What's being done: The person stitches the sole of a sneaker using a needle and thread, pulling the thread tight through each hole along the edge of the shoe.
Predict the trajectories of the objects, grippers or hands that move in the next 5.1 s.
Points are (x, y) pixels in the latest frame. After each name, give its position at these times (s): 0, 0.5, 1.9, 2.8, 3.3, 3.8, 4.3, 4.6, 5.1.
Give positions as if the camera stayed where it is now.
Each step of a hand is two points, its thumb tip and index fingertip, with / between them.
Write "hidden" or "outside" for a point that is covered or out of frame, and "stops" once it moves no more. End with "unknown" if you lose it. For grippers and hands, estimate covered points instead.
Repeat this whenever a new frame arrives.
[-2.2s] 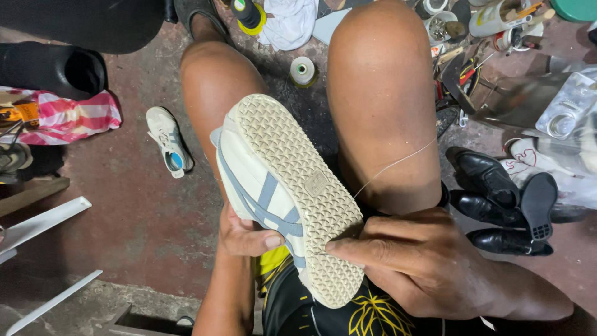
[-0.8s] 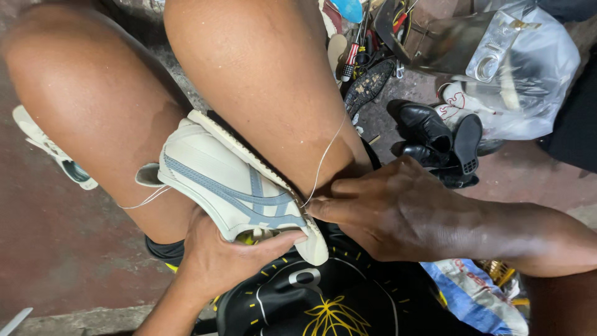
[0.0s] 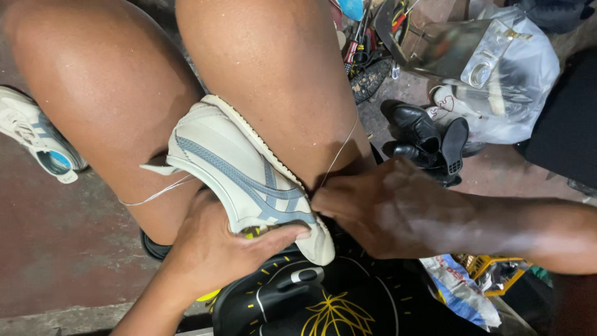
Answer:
cream sneaker with blue stripes: (247, 177) (257, 182) (251, 165) (267, 157) (261, 163) (261, 162) (259, 177) (253, 180) (242, 182)
brass-handled stitching awl: (311, 202) (359, 178) (382, 167) (382, 167) (382, 167) (382, 167) (347, 183) (341, 196) (337, 194)
white stitching thread: (340, 153) (211, 216) (341, 140) (147, 186) (140, 185) (358, 151) (344, 146) (337, 145) (329, 147)
left hand: (299, 235)/(284, 211) (216, 223)/(226, 220) (233, 207)/(227, 197) (272, 208)/(262, 186) (250, 211)/(244, 189) (232, 225)/(236, 223) (264, 209)/(274, 189) (262, 219)/(267, 200) (256, 218)/(254, 196)
right hand: (339, 217)/(324, 205) (323, 218)/(313, 199) (264, 279)/(271, 254) (301, 260)/(284, 242) (300, 265)/(280, 247) (299, 267)/(279, 246) (356, 199)/(343, 175) (353, 211)/(334, 191) (351, 210)/(327, 193)

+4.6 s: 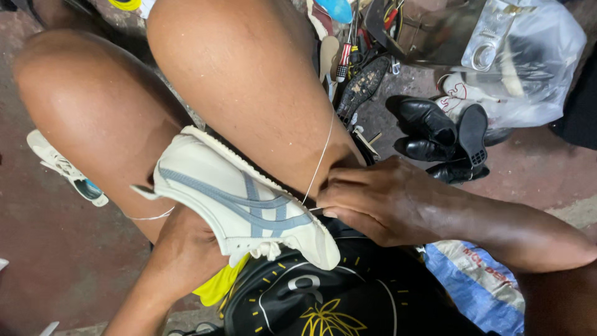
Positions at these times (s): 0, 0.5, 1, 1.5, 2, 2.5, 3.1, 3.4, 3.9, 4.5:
cream sneaker with blue stripes: (243, 198) (235, 200) (236, 197) (238, 202) (230, 202) (216, 186) (207, 195) (206, 196) (207, 196) (234, 200)
brass-handled stitching awl: (319, 208) (316, 206) (313, 205) (310, 203) hidden hidden (338, 224) (328, 175) (331, 188) (337, 209)
white stitching thread: (323, 155) (317, 157) (317, 153) (309, 159) (314, 199) (305, 179) (310, 246) (308, 205) (311, 183) (321, 203)
left hand: (254, 235)/(257, 216) (249, 233)/(247, 212) (246, 235)/(245, 210) (243, 241)/(246, 222) (279, 255)/(260, 236) (296, 234)/(297, 214) (309, 256)/(302, 185) (314, 262)/(285, 171) (321, 249)/(288, 149) (203, 228)/(191, 219)
right hand: (341, 220)/(319, 202) (338, 219)/(310, 205) (344, 227)/(312, 207) (324, 215)/(353, 198) (346, 212)/(379, 192) (322, 231)/(308, 189) (322, 246)/(321, 236) (341, 167)/(349, 158) (404, 160)/(389, 141) (337, 219)/(306, 189)

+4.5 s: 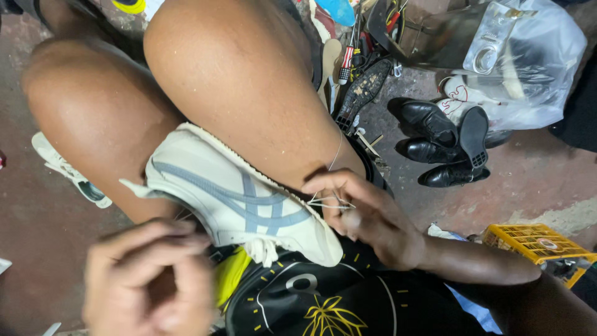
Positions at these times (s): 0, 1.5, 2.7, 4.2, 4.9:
cream sneaker with blue stripes: (238, 196) (236, 204) (237, 207) (219, 232) (215, 224)
brass-handled stitching awl: (340, 207) (332, 215) (376, 167) hidden (289, 255)
white stitching thread: (325, 201) (322, 208) (331, 207) (320, 194) (145, 229)
left hand: (207, 223)/(195, 214) (226, 238)/(234, 214) (228, 256)/(233, 223) (217, 280)/(206, 215) (231, 277)/(211, 220)
right hand: (340, 217)/(310, 186) (303, 251)/(283, 197) (366, 187)/(370, 205) (414, 127)/(389, 114) (317, 281)/(275, 279)

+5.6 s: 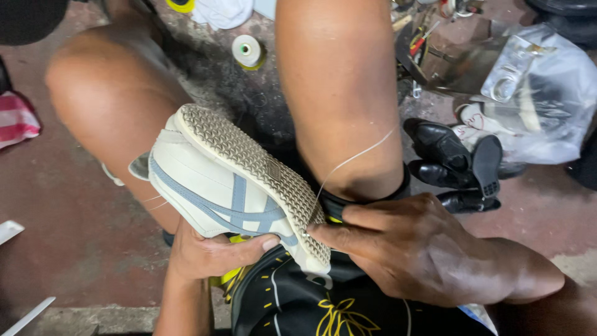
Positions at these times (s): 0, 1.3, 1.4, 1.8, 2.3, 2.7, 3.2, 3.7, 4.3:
cream sneaker with blue stripes: (238, 187) (270, 184) (269, 184) (271, 182) (253, 158) (272, 190) (278, 177) (276, 174) (276, 180)
brass-handled stitching awl: (312, 219) hidden hidden hidden (396, 189) (396, 189) (396, 189) (396, 189) hidden
white stitching thread: (353, 159) (353, 159) (353, 159) (353, 159) (182, 194) (177, 203) (186, 194) (195, 172) (194, 185)
left hand: (270, 240)/(264, 215) (312, 229)/(300, 204) (311, 227)/(296, 203) (298, 233)/(295, 214) (228, 180)/(255, 206) (121, 196)/(136, 201) (273, 209)/(260, 183) (223, 225)/(234, 225) (283, 220)/(288, 206)
right hand: (354, 254)/(321, 229) (339, 230)/(327, 216) (340, 230)/(330, 216) (363, 227)/(337, 207) (274, 250)/(252, 223) (302, 273)/(299, 272) (314, 261)/(315, 257) (307, 263)/(311, 259) (334, 230)/(330, 203)

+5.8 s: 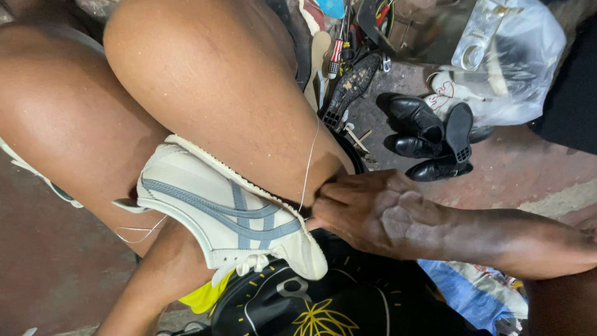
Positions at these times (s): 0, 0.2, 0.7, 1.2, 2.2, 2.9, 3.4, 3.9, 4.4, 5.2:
cream sneaker with blue stripes: (229, 210) (231, 209) (228, 204) (207, 181) (208, 179) (200, 183) (242, 195) (247, 199) (255, 198) (240, 200)
brass-handled stitching awl: (309, 219) (315, 213) (335, 206) (362, 196) (443, 96) (315, 231) (319, 195) (344, 209) (351, 206) (336, 214)
white stitching thread: (310, 163) (314, 164) (320, 205) (322, 172) (340, 171) (317, 226) (324, 205) (324, 212) (321, 213) (319, 213)
left hand: (237, 248)/(240, 226) (233, 248)/(236, 228) (282, 257)/(264, 224) (294, 233)/(293, 216) (328, 261)/(307, 160) (329, 250)/(318, 161) (196, 231)/(199, 207) (222, 259)/(213, 255) (185, 214)/(158, 215) (196, 239)/(152, 259)
right hand: (321, 230)/(328, 215) (330, 222)/(358, 206) (349, 225)/(386, 203) (334, 247)/(322, 204) (424, 93)/(430, 93) (334, 217)/(316, 194) (327, 237)/(314, 183) (310, 252)/(304, 189) (315, 245)/(310, 185) (302, 251)/(291, 194)

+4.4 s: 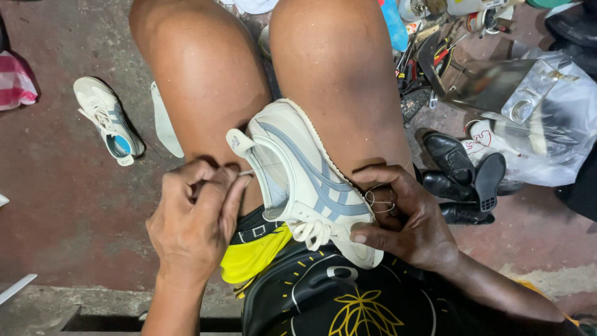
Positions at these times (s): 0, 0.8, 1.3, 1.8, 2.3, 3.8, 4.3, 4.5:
cream sneaker with blue stripes: (306, 179) (294, 177) (291, 173) (307, 177) (304, 180) (285, 192) (293, 185) (292, 181)
brass-handled stitching awl: (390, 207) (378, 210) (373, 203) (384, 206) (385, 207) (392, 182) (393, 188) (387, 193)
white stitching thread: (375, 200) (365, 203) (364, 195) (374, 197) (371, 205) (397, 157) (407, 151) (404, 150)
left hand: (244, 179)/(224, 172) (248, 204)/(207, 212) (204, 177)/(199, 179) (274, 213)/(292, 195) (277, 216)/(271, 194) (287, 225)/(293, 213) (293, 263)/(303, 205) (311, 227)/(304, 206)
right hand: (352, 235)/(358, 178) (341, 237)/(339, 183) (340, 233)/(334, 180) (348, 234)/(339, 180) (349, 237)/(342, 183) (381, 190)/(387, 212) (403, 178)/(386, 208) (398, 181)/(378, 210)

